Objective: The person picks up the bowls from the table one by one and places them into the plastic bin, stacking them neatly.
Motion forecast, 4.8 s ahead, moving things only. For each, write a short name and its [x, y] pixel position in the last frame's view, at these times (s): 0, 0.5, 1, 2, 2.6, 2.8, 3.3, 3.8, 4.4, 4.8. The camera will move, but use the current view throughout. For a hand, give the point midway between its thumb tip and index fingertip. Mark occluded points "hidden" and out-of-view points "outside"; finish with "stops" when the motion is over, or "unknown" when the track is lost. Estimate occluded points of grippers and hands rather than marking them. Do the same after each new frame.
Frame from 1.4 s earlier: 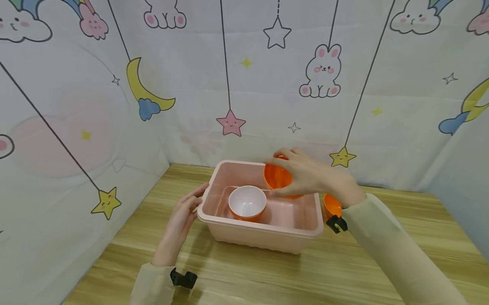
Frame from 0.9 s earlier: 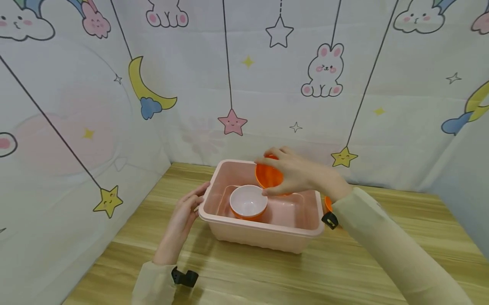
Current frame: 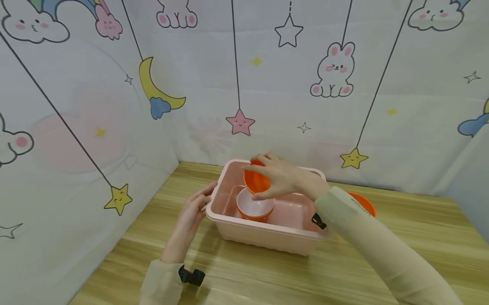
orange plastic bowl: [258, 177] [255, 181] [253, 185] [253, 191] [251, 194] [251, 195] [251, 196] [251, 197] [252, 200] [253, 200]
right hand: [243, 183] [240, 185] [238, 189] [238, 193] [236, 198] [236, 199] [236, 200] [236, 200] [236, 200] [241, 196]

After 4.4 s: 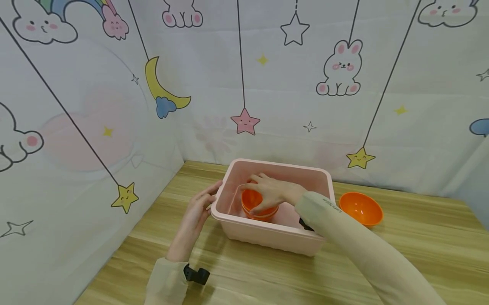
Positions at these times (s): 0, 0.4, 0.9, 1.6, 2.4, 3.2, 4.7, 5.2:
right hand: [240, 200] [246, 195] [252, 187] [267, 178] [281, 180] [295, 176] [320, 176] [327, 183]

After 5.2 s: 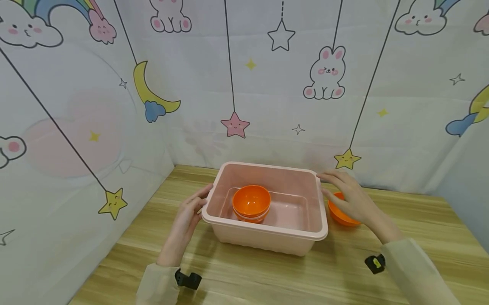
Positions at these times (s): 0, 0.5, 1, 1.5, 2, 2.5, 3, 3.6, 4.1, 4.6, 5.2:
right hand: [315, 184] [317, 186] [318, 188] [319, 192] [322, 197] [323, 200] [323, 202] [324, 203] stops

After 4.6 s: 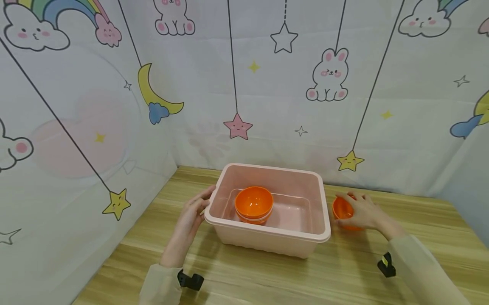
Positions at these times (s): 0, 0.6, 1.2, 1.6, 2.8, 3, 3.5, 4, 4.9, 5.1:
orange plastic bowl: [348, 212] [348, 212] [348, 211] [350, 210] [355, 212] [355, 212] [355, 211] [351, 210] [333, 202] [324, 199]
right hand: [329, 207] [328, 207] [328, 208] [329, 209] [332, 213] [332, 214] [331, 213] [327, 212] [311, 206] [302, 202]

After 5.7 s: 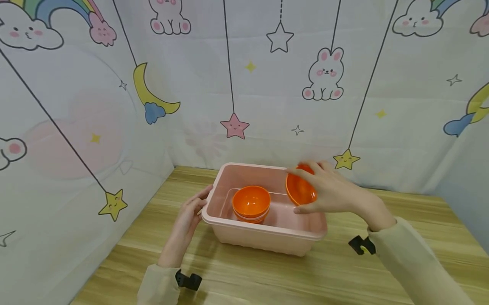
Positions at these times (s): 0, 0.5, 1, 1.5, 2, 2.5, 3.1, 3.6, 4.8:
orange plastic bowl: [305, 186] [290, 181] [277, 177] [268, 175] [263, 174] [260, 173] [255, 179] [253, 183] [247, 193]
right hand: [285, 190] [271, 185] [260, 183] [253, 181] [248, 179] [244, 177] [241, 183] [239, 187] [232, 195]

